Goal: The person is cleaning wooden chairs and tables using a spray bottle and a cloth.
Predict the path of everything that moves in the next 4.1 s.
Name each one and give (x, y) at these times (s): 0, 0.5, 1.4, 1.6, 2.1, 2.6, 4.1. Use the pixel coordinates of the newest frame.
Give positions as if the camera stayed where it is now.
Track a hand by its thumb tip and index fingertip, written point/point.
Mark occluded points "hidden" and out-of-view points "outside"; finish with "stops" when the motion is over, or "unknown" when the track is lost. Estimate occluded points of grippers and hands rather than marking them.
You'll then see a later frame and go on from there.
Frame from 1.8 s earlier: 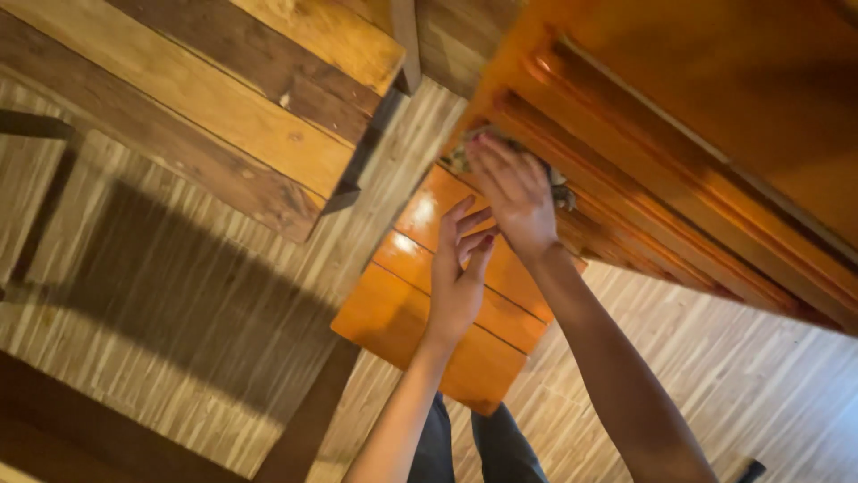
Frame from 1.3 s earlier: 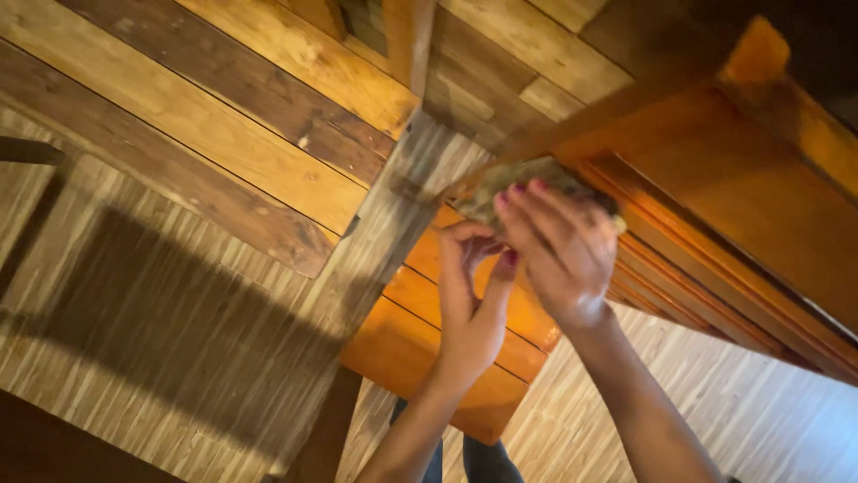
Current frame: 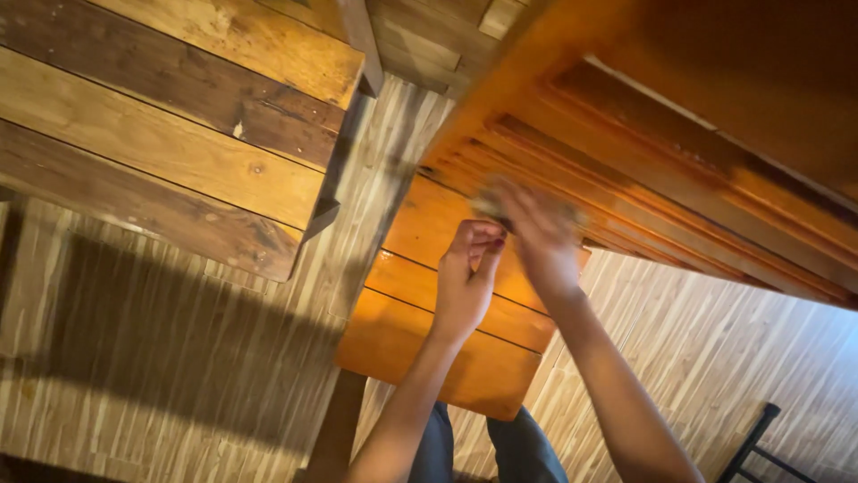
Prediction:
olive-green cleaning cloth: (526, 211) (614, 247) (586, 240) (509, 200) (479, 183) (634, 276) (552, 288)
left hand: (500, 241)/(497, 234) (536, 286)/(533, 278) (549, 270)/(540, 250) (497, 250)/(486, 232) (447, 236)/(447, 227) (519, 268)/(521, 262) (537, 309)/(529, 291)
right hand: (513, 220)/(496, 183) (612, 250)/(606, 234) (583, 246)/(579, 229) (509, 213)/(497, 190) (469, 203)/(455, 190) (614, 283)/(615, 278) (551, 306)/(545, 296)

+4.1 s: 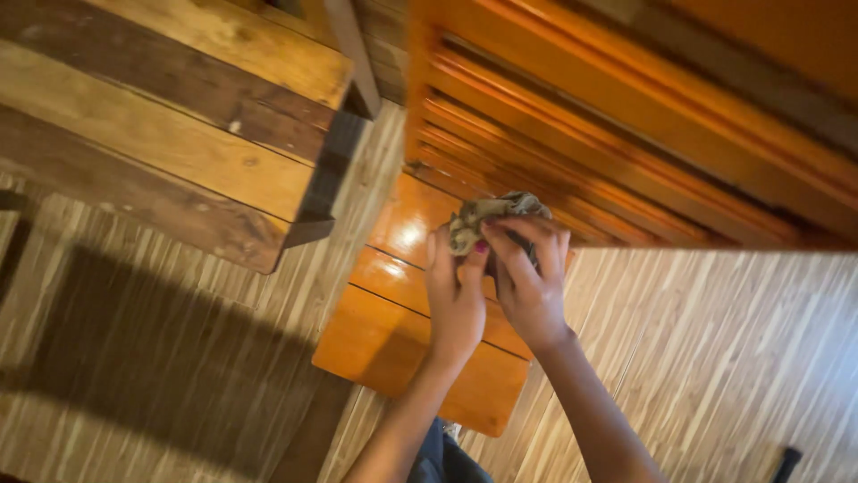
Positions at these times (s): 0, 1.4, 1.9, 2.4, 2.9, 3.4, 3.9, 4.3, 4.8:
olive-green cleaning cloth: (496, 223) (408, 140) (406, 157) (410, 178) (478, 273) (619, 460) outside outside outside
left hand: (482, 244)/(476, 230) (399, 140)/(381, 122) (408, 175)/(392, 153) (412, 203)/(381, 171) (499, 294)/(474, 256) outside/(584, 408) outside outside unknown
right hand: (498, 246)/(487, 226) (432, 172)/(428, 158) (418, 176)/(404, 151) (416, 200)/(403, 165) (473, 302)/(483, 257) outside/(657, 439) outside outside outside

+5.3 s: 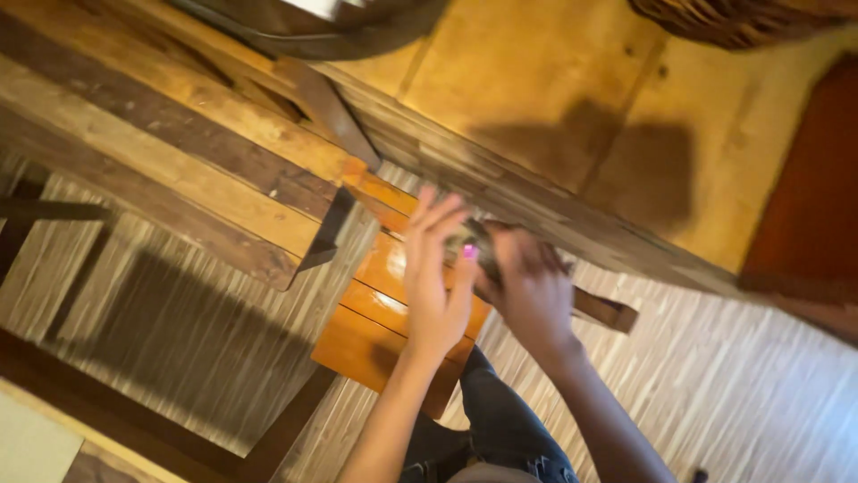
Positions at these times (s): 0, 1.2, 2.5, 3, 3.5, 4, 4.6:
olive-green cleaning cloth: (489, 250) (448, 228) (403, 419) (498, 378) (514, 275) (535, 269) (510, 332)
left hand: (469, 246)/(466, 214) (428, 270)/(392, 227) (414, 434)/(391, 399) (465, 409)/(458, 385) (543, 300)/(501, 239) (565, 290)/(528, 228) (530, 341)/(512, 305)
right hand: (470, 268)/(491, 232) (428, 239)/(442, 198) (420, 423)/(410, 387) (502, 371)/(513, 341) (506, 282)/(524, 255) (530, 276)/(546, 244) (524, 347)/(516, 315)

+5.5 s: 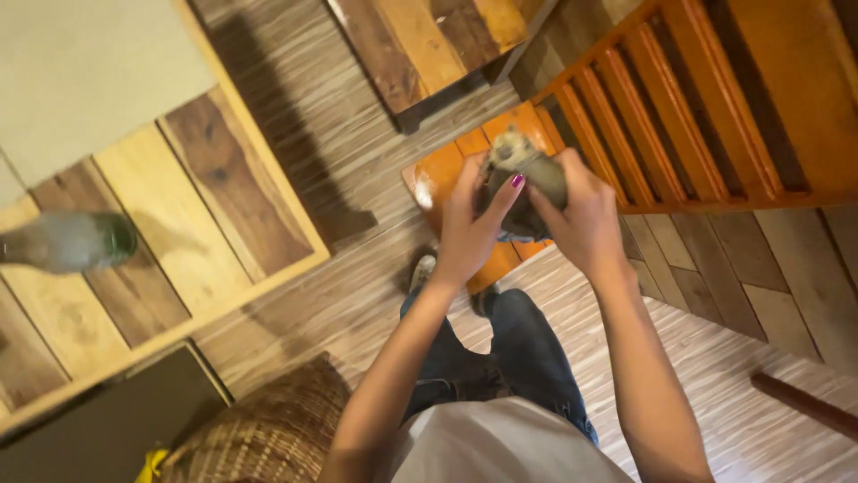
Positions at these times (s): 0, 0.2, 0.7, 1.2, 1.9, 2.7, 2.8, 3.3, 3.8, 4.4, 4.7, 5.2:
olive-green cleaning cloth: (520, 185) (540, 190) (530, 213) (459, 177) (446, 187) (499, 245) (499, 265) (398, 341) (276, 316) (169, 275) (174, 164) (113, 133)
left hand: (516, 179)/(511, 157) (513, 213)/(502, 187) (523, 245)/(512, 232) (455, 204)/(443, 191) (431, 198)/(422, 192) (499, 260)/(483, 241) (503, 281)/(488, 261) (409, 356)/(376, 346) (290, 328)/(300, 301) (162, 261)/(196, 237) (162, 163)/(183, 137) (157, 133)/(68, 121)
right hand: (531, 190)/(549, 170) (548, 183)/(568, 165) (538, 208)/(539, 183) (463, 169)/(464, 151) (440, 193)/(428, 175) (511, 241)/(505, 213) (515, 255)/(503, 241) (407, 335)/(385, 301) (237, 278)/(266, 298) (41, 256)/(51, 257) (40, 104)/(95, 136) (53, 64)/(77, 92)

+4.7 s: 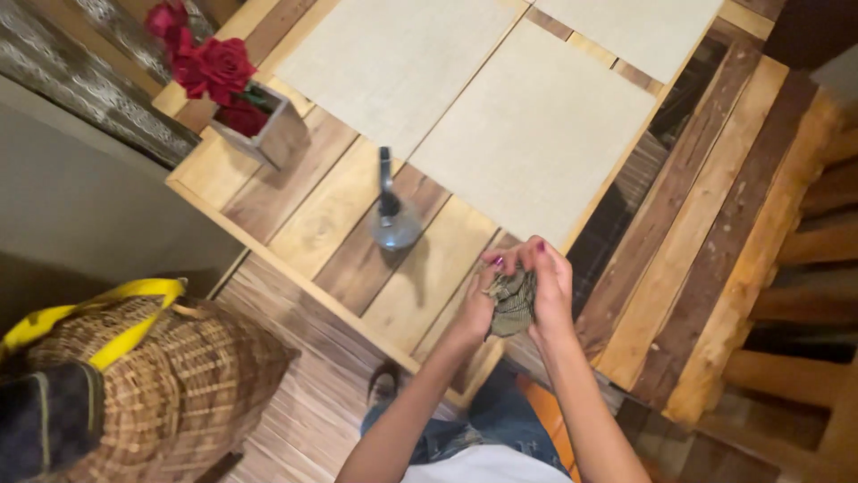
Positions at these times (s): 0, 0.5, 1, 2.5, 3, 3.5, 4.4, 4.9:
olive-green cleaning cloth: (511, 298) (521, 261) (478, 274) (448, 270) (369, 252) (377, 223) (605, 230) (606, 180)
clear spray bottle with black trigger: (393, 215) (393, 215) (393, 215) (393, 215) (393, 215) (429, 235) (636, 234) (615, 209)
left hand: (489, 265)/(511, 264) (542, 297)/(511, 224) (486, 311)/(486, 292) (478, 274)/(477, 266) (386, 243)/(378, 228) (395, 230)/(380, 195) (624, 235)/(590, 184) (643, 217)/(629, 135)
right hand: (542, 245)/(526, 269) (553, 214)/(537, 228) (462, 271)/(468, 233) (450, 249)/(446, 226) (424, 240)/(426, 185) (408, 237)/(415, 179) (656, 196)/(650, 170) (634, 167)/(641, 138)

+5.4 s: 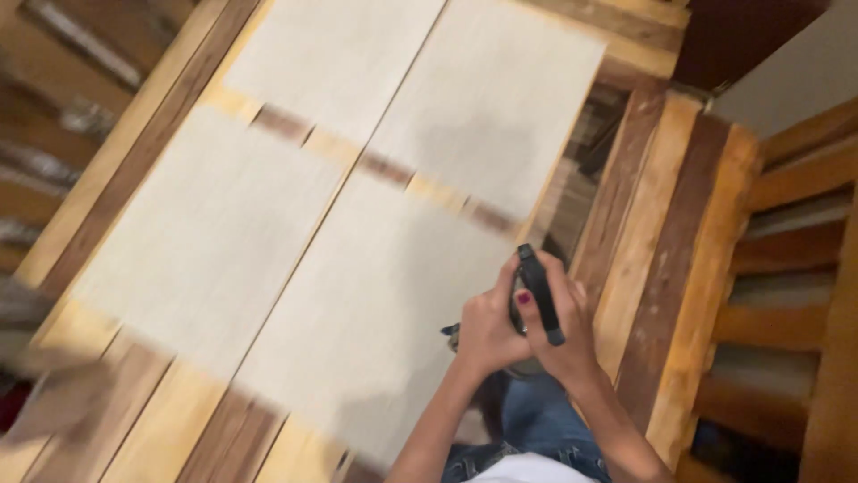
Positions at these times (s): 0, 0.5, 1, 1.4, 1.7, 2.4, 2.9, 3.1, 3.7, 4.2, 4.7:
olive-green cleaning cloth: (459, 333) (541, 145) (552, 32) outside outside outside outside outside outside outside outside
clear spray bottle with black trigger: (530, 311) (624, 122) outside outside outside outside outside outside outside outside outside
left hand: (542, 313)/(516, 250) (632, 143)/(611, 85) (630, 18)/outside outside outside outside outside outside outside outside outside
right hand: (518, 289)/(531, 254) (611, 103)/(628, 79) outside outside outside outside outside outside outside outside outside

